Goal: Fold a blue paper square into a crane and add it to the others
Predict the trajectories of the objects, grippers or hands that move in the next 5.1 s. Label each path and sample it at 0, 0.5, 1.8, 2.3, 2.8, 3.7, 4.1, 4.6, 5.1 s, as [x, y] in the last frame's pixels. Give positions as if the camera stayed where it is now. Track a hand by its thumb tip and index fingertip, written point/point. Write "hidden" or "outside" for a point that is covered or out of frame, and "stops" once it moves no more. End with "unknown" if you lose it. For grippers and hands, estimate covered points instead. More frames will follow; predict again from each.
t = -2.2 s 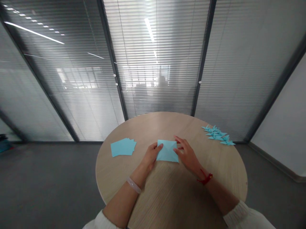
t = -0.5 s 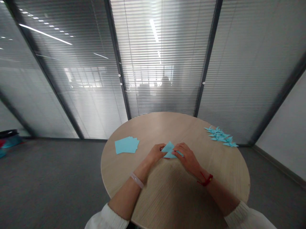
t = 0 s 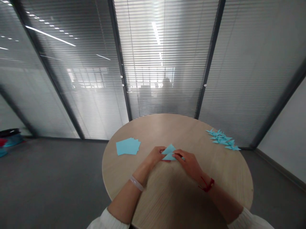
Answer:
blue origami paper sheet: [170, 153] [175, 158] [176, 152] [173, 151] [172, 153] [174, 149] [173, 149] [175, 147] [177, 144]
left hand: [173, 157]/[173, 155] [176, 151]/[178, 159] [173, 150]/[168, 145] [168, 145]/[167, 145] [166, 143]/[166, 144] [176, 151]/[177, 155] [177, 152]/[179, 159] [179, 154]/[180, 161] [180, 155]/[180, 161]
right hand: [174, 155]/[171, 156] [177, 151]/[178, 147] [180, 147]/[180, 148] [179, 148]/[179, 149] [178, 149]/[178, 151] [180, 147]/[180, 149] [180, 147]/[180, 148] [182, 145]/[182, 146] [185, 144]/[185, 145]

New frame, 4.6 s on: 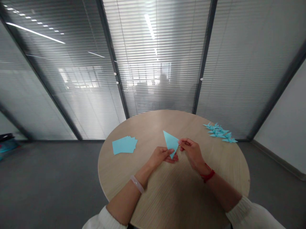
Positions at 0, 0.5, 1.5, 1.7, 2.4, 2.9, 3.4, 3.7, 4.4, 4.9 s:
blue origami paper sheet: [171, 143] [173, 140] [175, 140] [174, 144] [170, 147] [170, 150] [168, 153] [168, 153] [168, 153] [168, 148]
left hand: [175, 150]/[177, 157] [176, 151]/[177, 156] [168, 146]/[171, 142] [168, 147]/[173, 139] [171, 146]/[172, 148] [170, 145]/[170, 148] [166, 140]/[166, 145] [164, 139]/[166, 143] [156, 137]/[154, 135] [166, 142]/[167, 144]
right hand: [179, 141]/[179, 142] [181, 139]/[181, 141] [183, 139]/[183, 140] [180, 142]/[181, 142] [174, 146]/[173, 147] [173, 148]/[173, 150] [172, 150]/[172, 152] [172, 150]/[172, 153] [172, 150]/[173, 153] [175, 147]/[175, 138]

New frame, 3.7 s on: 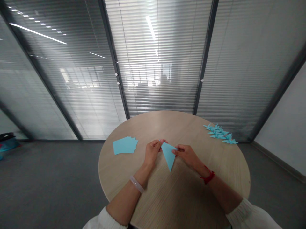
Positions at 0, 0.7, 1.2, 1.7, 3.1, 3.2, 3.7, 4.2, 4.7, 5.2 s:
blue origami paper sheet: [169, 154] [169, 153] [169, 149] [167, 148] [172, 150] [174, 152] [177, 155] [174, 149] [169, 149] [172, 150]
left hand: [164, 140]/[167, 143] [157, 138]/[155, 136] [167, 143]/[168, 145] [166, 143]/[166, 147] [173, 149]/[173, 155] [173, 149]/[173, 157] [175, 154]/[176, 157] [171, 148]/[171, 148] [168, 144]/[168, 145] [171, 147]/[171, 146]
right hand: [172, 151]/[173, 153] [173, 151]/[174, 154] [176, 147]/[175, 139] [171, 155]/[167, 154] [175, 147]/[176, 145] [175, 147]/[175, 143] [175, 147]/[174, 148] [180, 142]/[179, 143] [177, 145]/[178, 147] [175, 147]/[174, 150]

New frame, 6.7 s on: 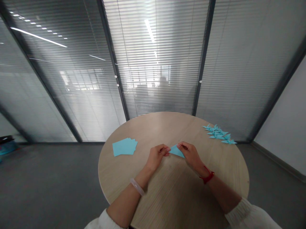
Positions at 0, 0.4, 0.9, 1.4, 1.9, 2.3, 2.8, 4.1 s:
blue origami paper sheet: [176, 151] [176, 151] [175, 150] [176, 151] [177, 149] [172, 146] [169, 145] [173, 143]
right hand: [178, 145]/[178, 150] [176, 146]/[176, 150] [177, 145]/[177, 151] [177, 145]/[177, 151] [181, 141]/[175, 148] [177, 145]/[176, 141] [171, 153]/[171, 146] [181, 141]/[180, 144]

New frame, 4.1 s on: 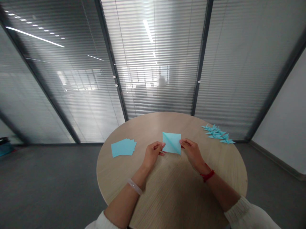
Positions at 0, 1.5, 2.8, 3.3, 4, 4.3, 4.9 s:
blue origami paper sheet: [172, 143] [169, 148] [174, 152] [172, 154] [174, 156] stops
left hand: [166, 144]/[165, 148] [166, 144]/[168, 143] [166, 145]/[178, 152] [173, 151]/[177, 153] [175, 154]/[175, 159] [172, 151]/[172, 155] [172, 152]/[173, 156]
right hand: [180, 141]/[179, 144] [177, 143]/[176, 146] [177, 146]/[177, 149] [175, 147]/[174, 146] [173, 148]/[174, 145] [174, 147]/[175, 146] [175, 146]/[175, 147]

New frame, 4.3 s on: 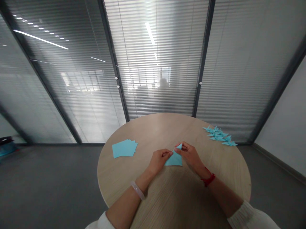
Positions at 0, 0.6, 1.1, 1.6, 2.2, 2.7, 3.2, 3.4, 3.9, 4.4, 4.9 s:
blue origami paper sheet: [175, 158] [175, 159] [177, 151] [173, 150] [176, 152] [170, 151] [170, 148] [171, 146] [170, 145] [171, 142] [170, 147]
left hand: [173, 153]/[174, 157] [174, 154]/[174, 157] [169, 148]/[169, 152] [162, 144]/[162, 148] [175, 161]/[173, 145] [166, 147]/[167, 153] [162, 144]/[163, 148] [161, 143]/[163, 145] [161, 142]/[162, 144] [164, 144]/[163, 145] [168, 149]/[163, 139]
right hand: [175, 149]/[176, 148] [176, 148]/[176, 149] [183, 142]/[183, 144] [183, 143]/[180, 146] [183, 143]/[181, 146] [182, 143]/[177, 149] [177, 148]/[179, 152] [178, 147]/[179, 152] [178, 146]/[176, 147] [178, 146]/[177, 146] [176, 150]/[179, 140]

